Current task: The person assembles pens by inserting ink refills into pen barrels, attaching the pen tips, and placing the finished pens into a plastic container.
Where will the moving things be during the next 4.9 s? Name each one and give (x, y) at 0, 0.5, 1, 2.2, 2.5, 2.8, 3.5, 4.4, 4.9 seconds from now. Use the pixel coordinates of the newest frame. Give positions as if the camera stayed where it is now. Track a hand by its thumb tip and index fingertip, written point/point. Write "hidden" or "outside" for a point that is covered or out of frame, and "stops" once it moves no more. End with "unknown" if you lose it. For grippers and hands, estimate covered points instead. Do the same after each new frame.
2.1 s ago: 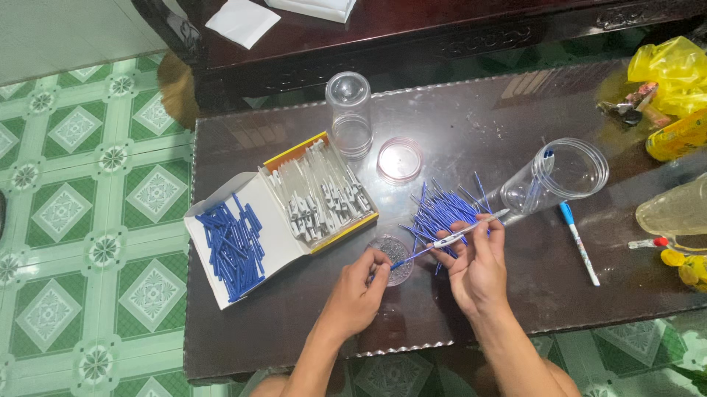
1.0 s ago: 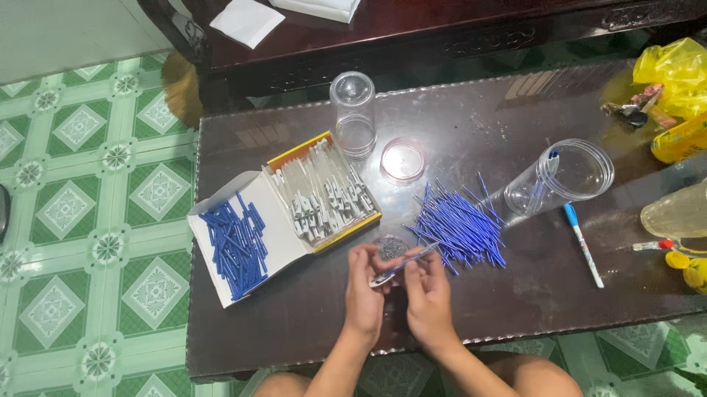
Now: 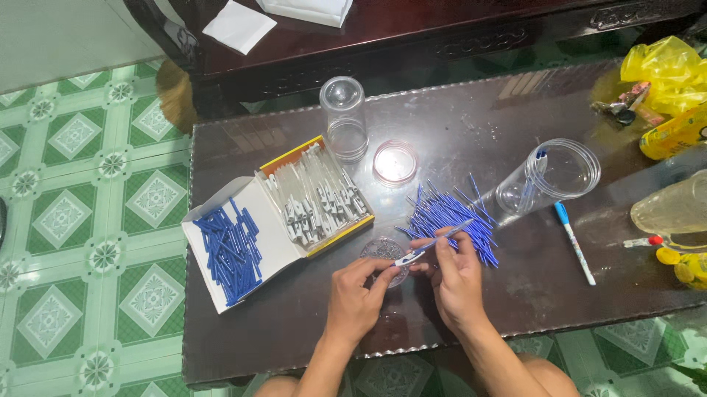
left hand: (396, 269)/(396, 268) (398, 272)/(396, 270) (365, 269)/(364, 263) (331, 243)/(329, 245) (387, 305)/(384, 302) (359, 291)/(355, 301) (379, 274)/(375, 267) (380, 266)/(383, 262) (388, 242)/(393, 238)
right hand: (440, 239)/(437, 235) (423, 249)/(416, 239) (563, 182)/(518, 171) (403, 287)/(397, 277) (436, 250)/(428, 251) (429, 240)/(436, 235) (411, 283)/(407, 280) (411, 279)/(409, 275) (404, 275)/(403, 285)

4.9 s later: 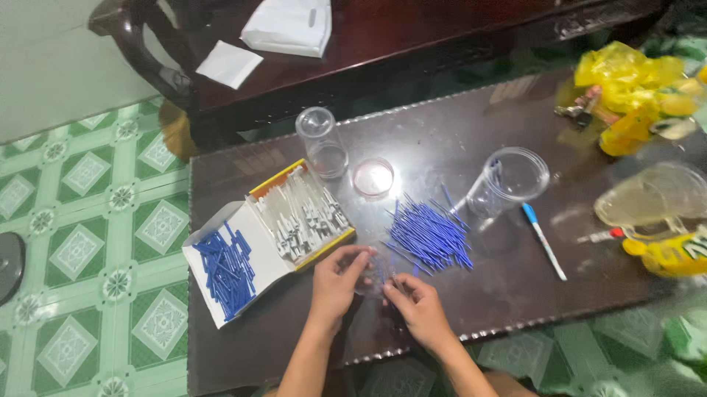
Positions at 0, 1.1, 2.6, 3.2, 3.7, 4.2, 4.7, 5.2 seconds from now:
clear pen barrel with white clip: hidden hidden (205, 260) (166, 291) (219, 266) (289, 257) (301, 255) (304, 255)
thin blue ink refill: (386, 276) (349, 276) hidden hidden hidden hidden hidden hidden
left hand: (366, 256)/(371, 252) (346, 273)/(351, 275) (220, 270)/(233, 259) (191, 287)/(191, 278) (241, 270)/(242, 260) (308, 272)/(316, 264) (317, 272)/(325, 266) (321, 275)/(328, 269)
right hand: (386, 287)/(386, 296) (354, 287)/(350, 289) (291, 251)/(285, 245) (260, 245)/(261, 242) (284, 264)/(286, 258) (365, 300)/(363, 292) (373, 295)/(368, 289) (369, 296)/(363, 293)

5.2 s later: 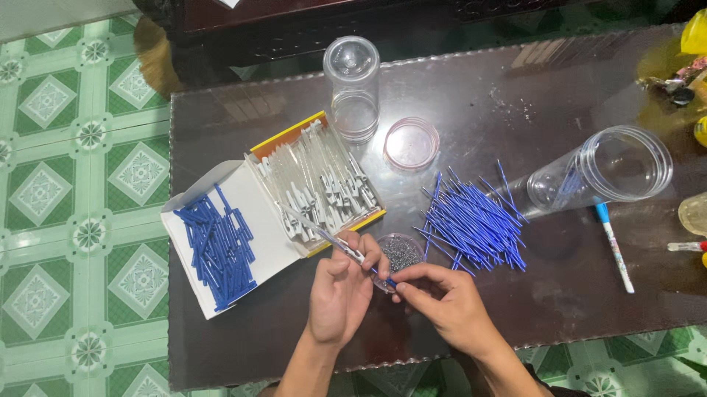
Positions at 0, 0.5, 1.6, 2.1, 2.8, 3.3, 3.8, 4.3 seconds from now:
clear pen barrel with white clip: (326, 235) (332, 238) (356, 245) (361, 255) hidden hidden hidden hidden
short blue plastic pen part: (389, 281) (387, 280) (408, 266) (413, 268) hidden hidden hidden hidden
left hand: (348, 263)/(356, 255) (359, 272)/(362, 260) (382, 256)/(382, 250) (390, 263)/(395, 259) (325, 316)/(326, 305) (329, 305)/(325, 321) (327, 301)/(326, 308) (332, 302)/(328, 315)
right hand: (400, 287)/(392, 281) (399, 286)/(392, 276) (421, 270)/(408, 263) (412, 277)/(401, 259) (657, 170)/(648, 155) (478, 284)/(471, 287) (476, 280)/(474, 281) (477, 282)/(476, 287)

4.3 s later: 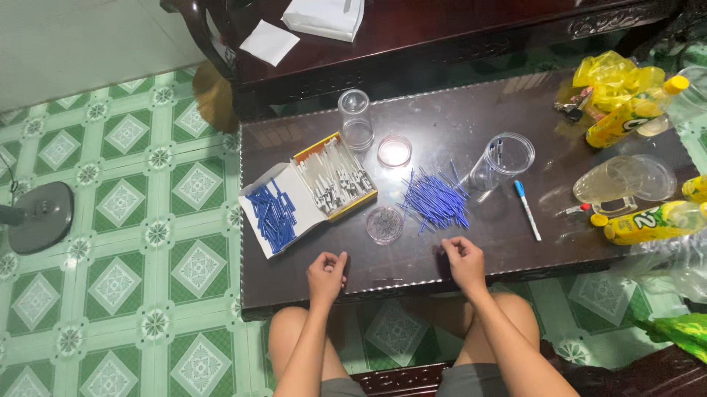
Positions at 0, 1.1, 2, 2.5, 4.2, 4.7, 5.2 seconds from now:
left hand: (345, 253)/(342, 263) (344, 250)/(340, 261) (301, 239)/(302, 241) (317, 322)/(312, 330) unknown
right hand: (445, 241)/(444, 245) (445, 237)/(445, 246) (449, 241)/(449, 250) (449, 237)/(452, 250) (391, 240)/(402, 248) (446, 317)/(465, 325) (424, 228)/(433, 243)

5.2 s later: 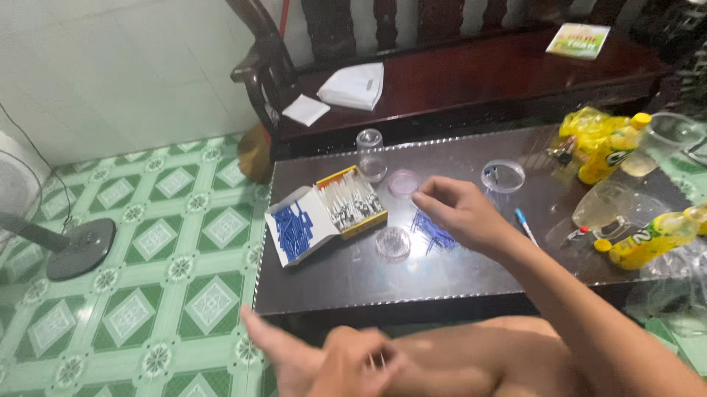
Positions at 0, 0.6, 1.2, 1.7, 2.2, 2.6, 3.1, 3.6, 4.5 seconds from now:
thin blue ink refill: hidden hidden hidden hidden hidden hidden (373, 229) (412, 236) hidden
right hand: (416, 198)/(425, 214) (366, 254)/(371, 261) (367, 246)/(370, 251) (377, 229)/(370, 223) (422, 229)/(428, 233) (427, 235)/(431, 236) (376, 235)/(378, 239) (406, 228)/(406, 227) (414, 236)/(411, 234)

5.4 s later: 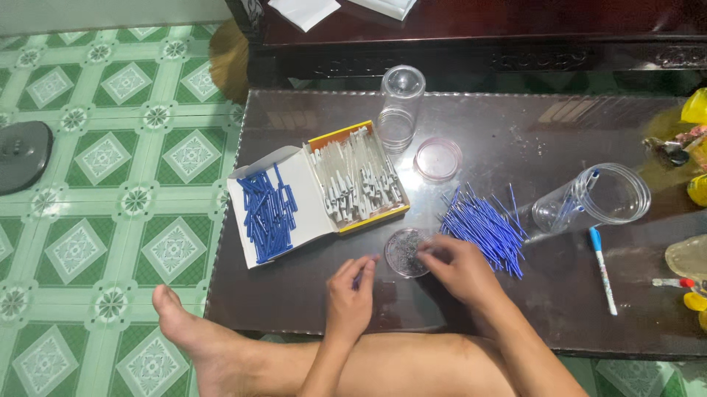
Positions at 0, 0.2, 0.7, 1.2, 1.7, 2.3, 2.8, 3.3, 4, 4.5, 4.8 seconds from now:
clear pen barrel with white clip: hidden hidden hidden (418, 234) (410, 233) (415, 232) (395, 243) (386, 256) (369, 252) (423, 222) (423, 221)
thin blue ink refill: (360, 276) (366, 279) (367, 277) (370, 280) (366, 278) (371, 274) (364, 276) (370, 279) (378, 265) (384, 254) (384, 253)
left hand: (371, 263)/(380, 260) (376, 270)/(383, 268) (377, 270)/(384, 267) (382, 272)/(389, 267) (377, 269)/(383, 265) (373, 272)/(379, 279) (369, 276)/(368, 273) (377, 279)/(372, 270) (359, 282)/(349, 269) (288, 240)/(281, 236) (283, 236)/(282, 234)
right hand: (420, 254)/(418, 252) (410, 269)/(403, 256) (400, 259)/(403, 258) (394, 250)/(390, 245) (388, 253)/(386, 250) (416, 226)/(415, 222) (386, 243)/(388, 246) (378, 258)/(381, 262) (362, 268)/(360, 268) (412, 233)/(406, 227) (411, 231)/(405, 226)

